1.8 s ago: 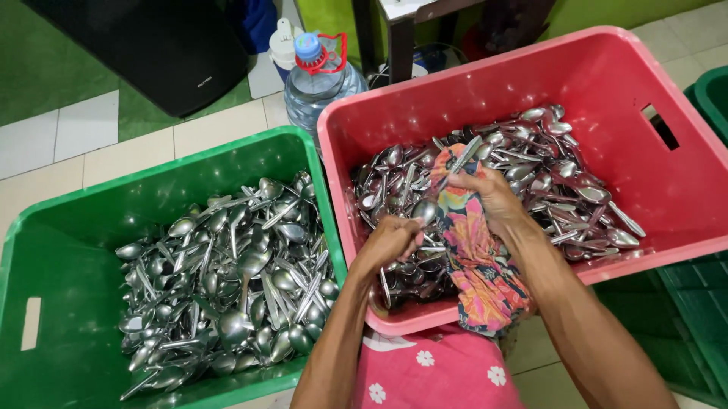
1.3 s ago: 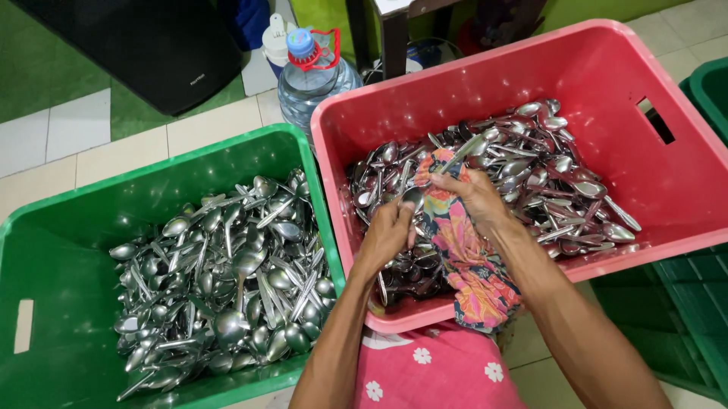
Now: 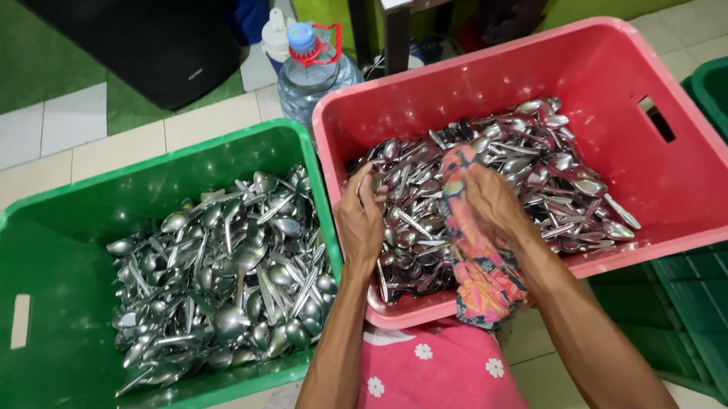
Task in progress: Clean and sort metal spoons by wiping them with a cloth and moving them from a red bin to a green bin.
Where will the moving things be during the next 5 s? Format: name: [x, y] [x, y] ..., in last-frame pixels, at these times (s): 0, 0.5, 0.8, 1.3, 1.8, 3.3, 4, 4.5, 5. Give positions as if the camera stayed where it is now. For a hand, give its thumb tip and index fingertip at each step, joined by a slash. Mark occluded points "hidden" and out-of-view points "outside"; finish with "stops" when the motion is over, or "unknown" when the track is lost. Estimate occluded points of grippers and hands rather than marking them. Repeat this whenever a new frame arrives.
floral cloth: [478, 250] [487, 252] [474, 284] [466, 233] [442, 261] [458, 248] [472, 273] [462, 245] [465, 251]
metal spoon: hidden hidden [397, 195] [420, 220] hidden [411, 229] [449, 206] [432, 183] [439, 189]
left hand: [364, 181]/[370, 163] [377, 178]/[400, 170] [378, 189]/[399, 177] [389, 179]/[398, 171] [391, 175]/[401, 171] [399, 184]/[409, 171] [443, 225]/[446, 236] [419, 200]/[427, 223] [424, 204]/[427, 229]
right hand: [465, 177]/[472, 191] [396, 203]/[395, 192] [427, 184]/[427, 171] [454, 145]/[447, 157] [408, 205]/[414, 215] [439, 173]/[441, 156] [468, 165]/[462, 169] [469, 159]/[456, 178] [469, 162]/[460, 183]

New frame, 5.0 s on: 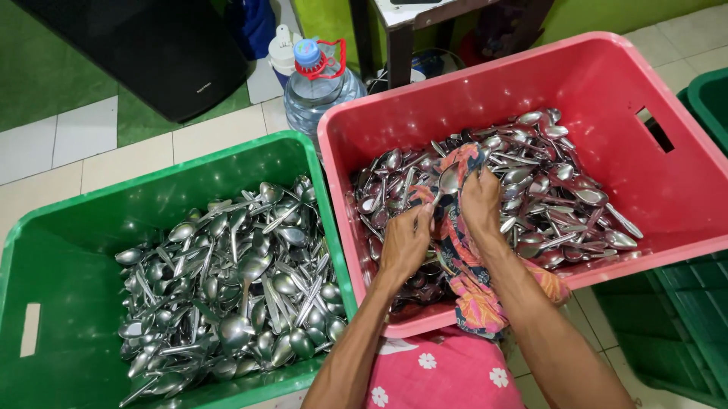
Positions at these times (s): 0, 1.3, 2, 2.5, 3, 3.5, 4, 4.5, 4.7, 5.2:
floral cloth: [466, 256] [461, 239] [445, 270] [479, 236] [499, 272] [518, 270] [503, 260] [475, 265] [503, 261] [455, 262]
metal spoon: [441, 193] [438, 186] [387, 203] [393, 207] [399, 211] [405, 215] [383, 192] [390, 192] [393, 192] [380, 186]
left hand: [426, 208]/[429, 233] [423, 203]/[428, 233] [367, 179]/[389, 175] [377, 176]/[403, 171] [384, 194]/[392, 178] [371, 192]/[384, 184] [367, 183]/[381, 169] [421, 197]/[432, 210] [382, 166]/[405, 165] [383, 167]/[386, 175]
right hand: [472, 167]/[463, 188] [473, 148]/[450, 162] [380, 219]/[396, 240] [393, 210]/[398, 200] [393, 226]/[400, 218] [440, 191]/[424, 181] [408, 214]/[397, 210] [437, 176]/[430, 171] [419, 185]/[414, 185] [387, 223]/[400, 231]

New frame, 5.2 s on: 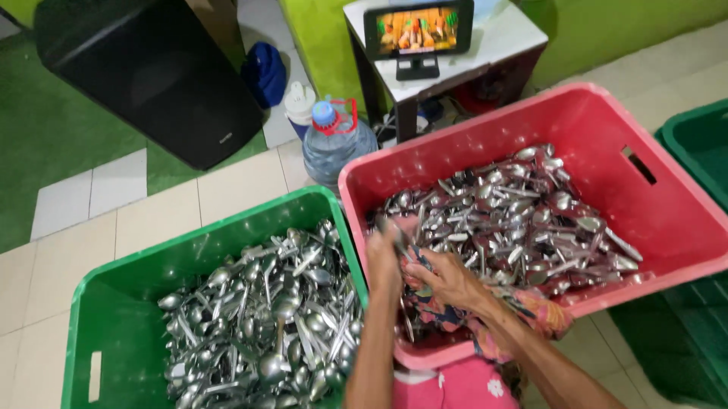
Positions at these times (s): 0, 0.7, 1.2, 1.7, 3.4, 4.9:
floral cloth: [466, 307] [515, 278] outside [539, 254] [503, 270] [469, 298]
left hand: [400, 226]/[402, 230] [414, 273]/[359, 224] outside [456, 231]/[436, 212] [395, 237]/[390, 237] [420, 255]/[425, 252]
right hand: [407, 275]/[418, 281] [528, 217]/[502, 212] [703, 253]/[676, 244] [522, 254]/[532, 222] [514, 247]/[526, 225] [442, 231]/[441, 222]

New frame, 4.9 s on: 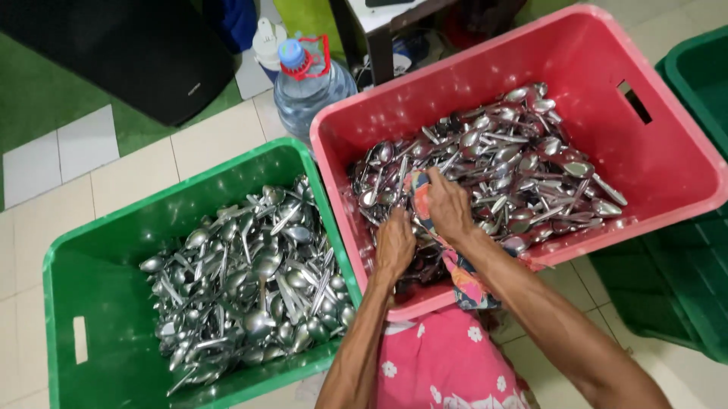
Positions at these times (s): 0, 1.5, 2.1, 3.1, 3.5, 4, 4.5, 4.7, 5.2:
floral cloth: [455, 259] [469, 239] [465, 257] [466, 240] [465, 249] [455, 253] [459, 251] [458, 240] [455, 267]
metal spoon: hidden [416, 201] hidden [426, 168] [429, 189] [389, 186] [420, 212] [416, 200] [417, 203]
left hand: [402, 219]/[408, 215] [404, 217]/[420, 219] [410, 220]/[414, 222] [435, 222]/[441, 230] [430, 199]/[429, 198] [390, 211]/[393, 198] [409, 222]/[419, 206] [403, 218]/[410, 205] [422, 221]/[409, 197]
right hand: [426, 192]/[425, 182] [434, 201]/[427, 188] [436, 218]/[436, 213] [465, 189]/[472, 186] [437, 206]/[443, 202] [430, 212]/[429, 208] [448, 190]/[452, 172] [456, 199]/[472, 166] [419, 204]/[422, 200]

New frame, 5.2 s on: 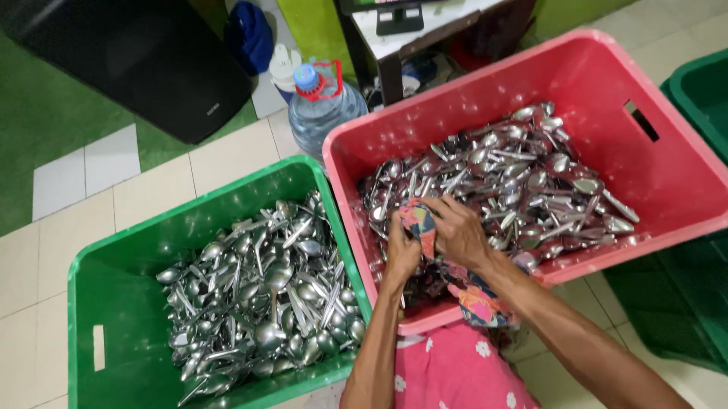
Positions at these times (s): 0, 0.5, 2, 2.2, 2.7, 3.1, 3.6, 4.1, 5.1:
floral cloth: [461, 278] [473, 267] [462, 266] [466, 255] [474, 266] [464, 262] [478, 290] [477, 290] [475, 295]
metal spoon: [423, 215] [424, 218] [393, 211] [386, 208] [448, 239] [409, 215] [433, 243] [432, 243] [401, 223]
left hand: [427, 232]/[415, 209] [424, 238]/[426, 222] [386, 207]/[391, 201] [392, 204]/[406, 203] [438, 215]/[428, 202] [402, 202]/[411, 187] [417, 203]/[423, 189] [410, 204]/[419, 188] [391, 201]/[401, 194]
right hand: [424, 216]/[427, 211] [428, 208]/[431, 193] [435, 223]/[436, 230] [459, 203]/[454, 211] [447, 204]/[439, 205] [453, 204]/[448, 198] [428, 203]/[424, 198] [427, 204]/[430, 207] [422, 223]/[418, 218]

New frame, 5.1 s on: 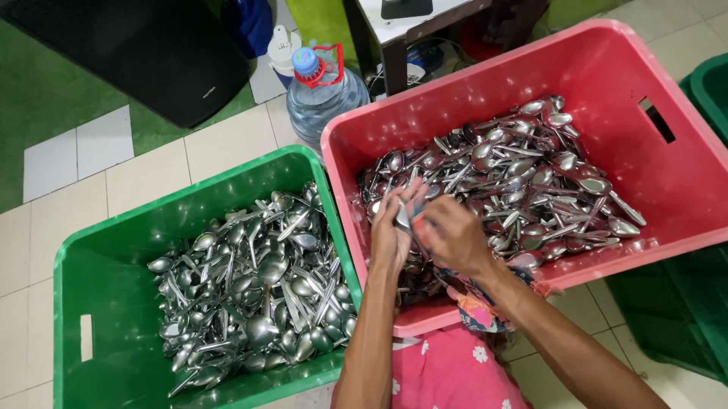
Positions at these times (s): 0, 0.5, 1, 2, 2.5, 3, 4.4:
floral cloth: [478, 298] [483, 305] [467, 292] [467, 245] [474, 252] [493, 241] [490, 255]
left hand: [393, 198]/[403, 190] [368, 200]/[388, 198] [393, 198]/[395, 187] [444, 230]/[422, 212] [419, 223]/[426, 220] [446, 220]/[423, 197] [375, 187]/[369, 182]
right hand: [425, 222]/[421, 216] [403, 233]/[399, 225] [422, 230]/[423, 225] [472, 183]/[460, 176] [490, 174]/[472, 163] [481, 170]/[481, 169] [473, 168]/[478, 156]

